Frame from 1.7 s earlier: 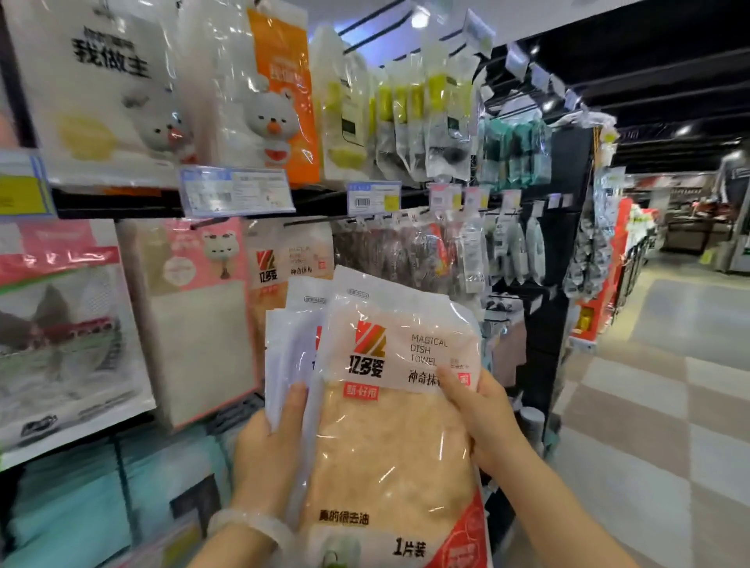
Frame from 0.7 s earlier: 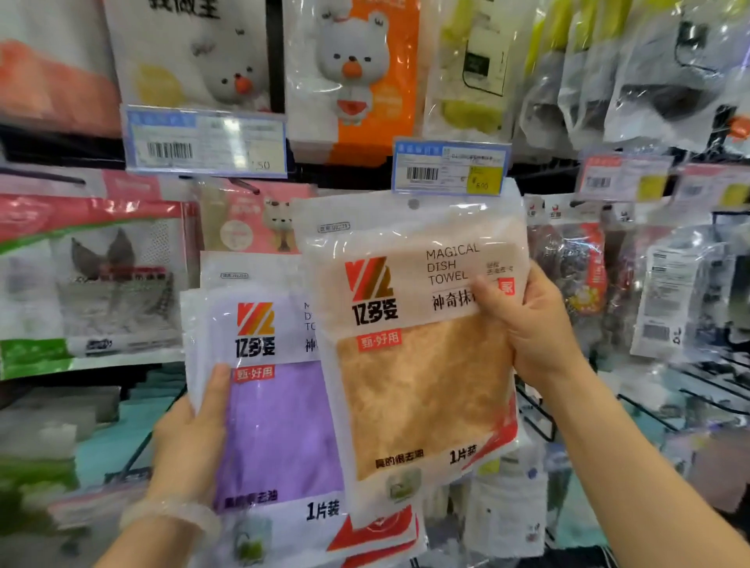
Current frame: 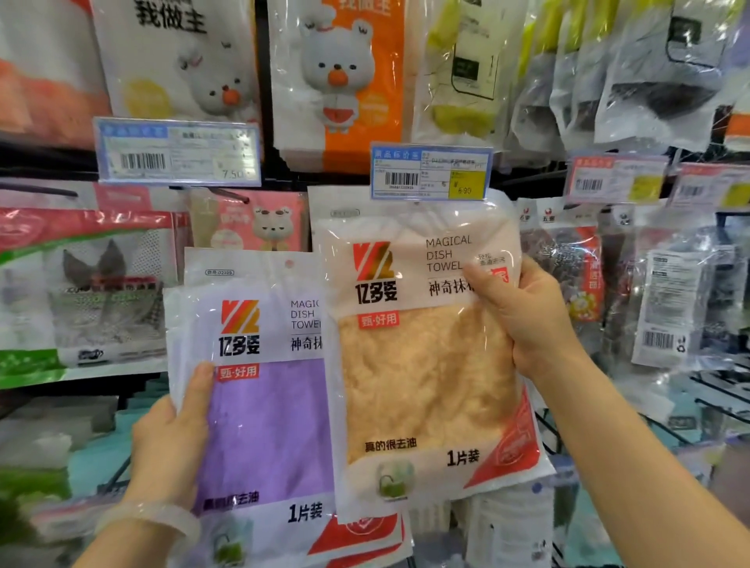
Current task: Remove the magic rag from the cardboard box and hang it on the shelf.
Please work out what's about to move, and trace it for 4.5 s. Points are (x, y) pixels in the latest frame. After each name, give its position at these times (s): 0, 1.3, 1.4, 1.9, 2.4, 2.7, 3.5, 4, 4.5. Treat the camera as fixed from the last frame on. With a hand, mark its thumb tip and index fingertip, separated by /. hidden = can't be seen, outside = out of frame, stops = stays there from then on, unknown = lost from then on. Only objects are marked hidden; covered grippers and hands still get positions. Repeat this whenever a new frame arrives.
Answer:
orange dish towel pack: (424, 349) (351, 250) (351, 250) hidden hidden hidden hidden hidden hidden
purple dish towel pack: (272, 410) (250, 401) (284, 406) (368, 333) (399, 336) (382, 313) (334, 250) (334, 250) hidden
purple dish towel pack: hidden hidden (184, 338) (234, 436) (252, 428) (217, 429) (268, 430) (333, 423) (376, 362)
left hand: (203, 360)/(211, 396) (213, 365)/(223, 383) (212, 364)/(226, 383) (195, 364)/(205, 393) (175, 360)/(185, 399) (125, 373)/(141, 398) (186, 364)/(197, 393) (250, 364)/(267, 364) (205, 357)/(228, 374)
right hand: (463, 269)/(471, 258) (344, 348)/(362, 339) (360, 342)/(373, 335) (453, 301)/(474, 286) (447, 275)/(466, 271) (420, 263)/(457, 230) (312, 353)/(347, 345) (399, 342)/(398, 339) (449, 295)/(447, 286)

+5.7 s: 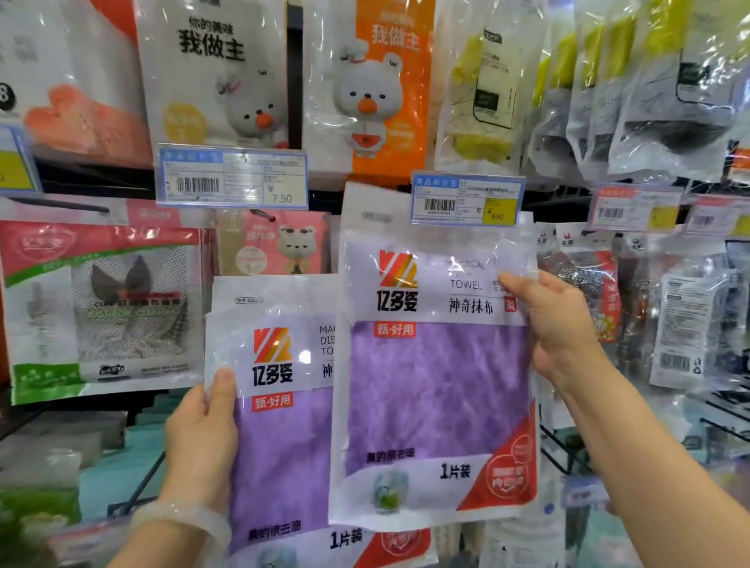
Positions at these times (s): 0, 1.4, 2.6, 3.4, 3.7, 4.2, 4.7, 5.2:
purple dish towel pack: (436, 357) (404, 285) hidden hidden hidden hidden hidden hidden
purple dish towel pack: (285, 422) (287, 397) (436, 347) (440, 367) (429, 348) (399, 312) (392, 239) (392, 239)
purple dish towel pack: hidden hidden (291, 399) (291, 409) (274, 397) (237, 398) (318, 406) (418, 392)
left hand: (223, 365)/(242, 390) (204, 347)/(224, 374) (250, 343)/(258, 370) (234, 349)/(242, 374) (197, 347)/(206, 381) (141, 352)/(150, 372) (245, 352)/(254, 367) (273, 350)/(278, 383)
right hand: (495, 279)/(497, 273) (386, 286)/(385, 290) (502, 318)/(515, 308) (491, 303)/(510, 305) (467, 295)/(493, 275) (373, 310)/(382, 276) (363, 350)/(392, 331) (478, 326)/(487, 311)

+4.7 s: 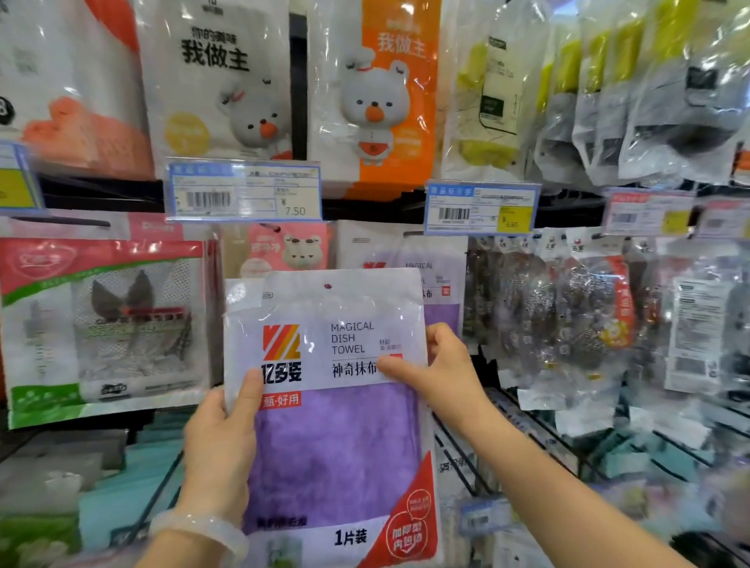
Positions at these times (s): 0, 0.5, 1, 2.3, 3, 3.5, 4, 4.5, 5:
purple dish towel pack: (333, 422) (434, 404) (447, 386) (453, 379) (411, 342) (425, 286) hidden hidden hidden
purple dish towel pack: hidden (306, 413) (300, 420) (288, 417) (234, 415) (323, 418) (447, 375) (442, 375) (413, 331)
left hand: (256, 367)/(264, 383) (284, 364)/(290, 398) (253, 362)/(263, 382) (211, 369)/(228, 383) (125, 379)/(153, 389) (227, 371)/(245, 392) (362, 350)/(368, 341) (381, 332)/(361, 270) (367, 330)/(352, 267)
right hand: (376, 362)/(404, 342) (493, 335)/(502, 320) (507, 295)/(512, 284) (503, 290)/(510, 281) (380, 312)/(388, 278) (378, 332)/(408, 279) (518, 319)/(543, 264) (497, 301)/(506, 257) (440, 301)/(468, 249)

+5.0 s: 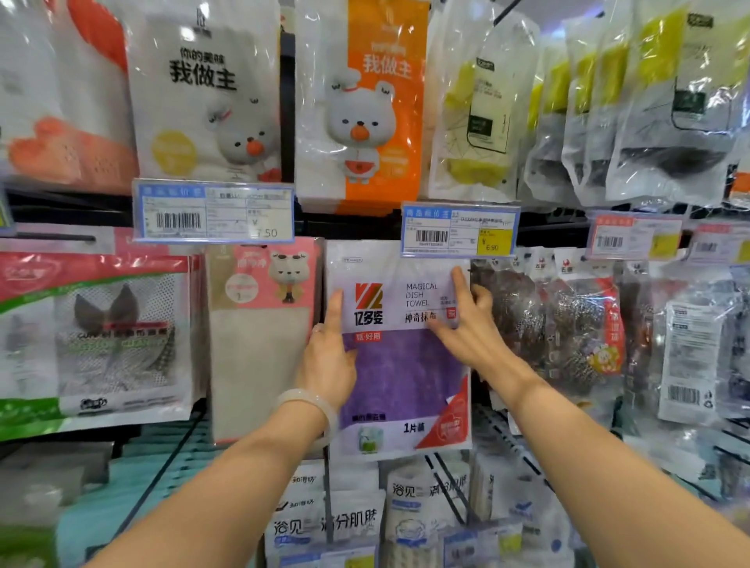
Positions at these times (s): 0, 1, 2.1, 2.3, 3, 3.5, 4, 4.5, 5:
right hand: (427, 319)/(457, 267) outside unknown

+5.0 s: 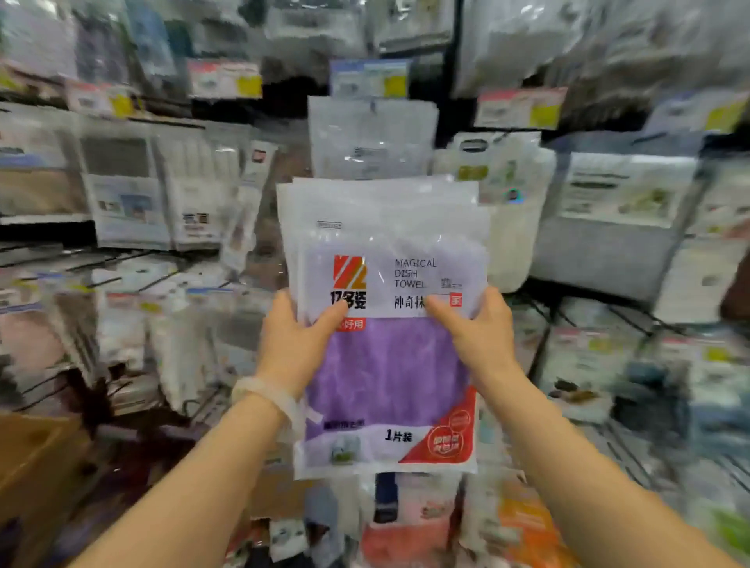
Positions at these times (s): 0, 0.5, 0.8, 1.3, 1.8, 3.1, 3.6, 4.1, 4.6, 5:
purple dish towel pack: (389, 345) outside outside outside outside outside outside hidden hidden hidden
left hand: (343, 305)/(319, 291) outside outside outside outside outside outside outside outside outside
right hand: (424, 300)/(450, 292) outside outside outside outside outside outside outside outside outside

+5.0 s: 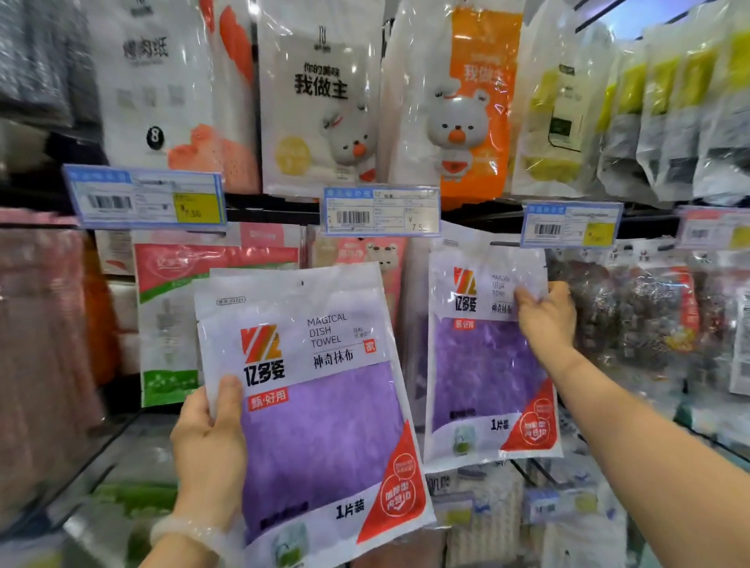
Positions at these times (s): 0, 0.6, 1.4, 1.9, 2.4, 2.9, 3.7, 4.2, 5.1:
purple dish towel pack: (489, 351) (488, 326) hidden hidden hidden hidden hidden hidden hidden
purple dish towel pack: (314, 412) (360, 412) (522, 382) (508, 357) (482, 331) (432, 277) stops
purple dish towel pack: hidden hidden (365, 393) (349, 390) (318, 394) (460, 408) (532, 387) (536, 372) (530, 357)
left hand: (226, 374)/(240, 383) (275, 356)/(286, 383) (302, 348)/(316, 366) (266, 356)/(282, 376) (225, 366)/(246, 389) (394, 386)/(401, 373) (463, 355)/(461, 293) (473, 354)/(475, 303) (477, 345)/(462, 291)
right hand: (521, 287)/(540, 290) (449, 324)/(459, 335) (577, 330)/(582, 318) (538, 307)/(561, 309) (452, 333)/(451, 334) (523, 330)/(536, 325) (590, 286)/(600, 295) (619, 268)/(626, 287) (610, 263)/(616, 286)

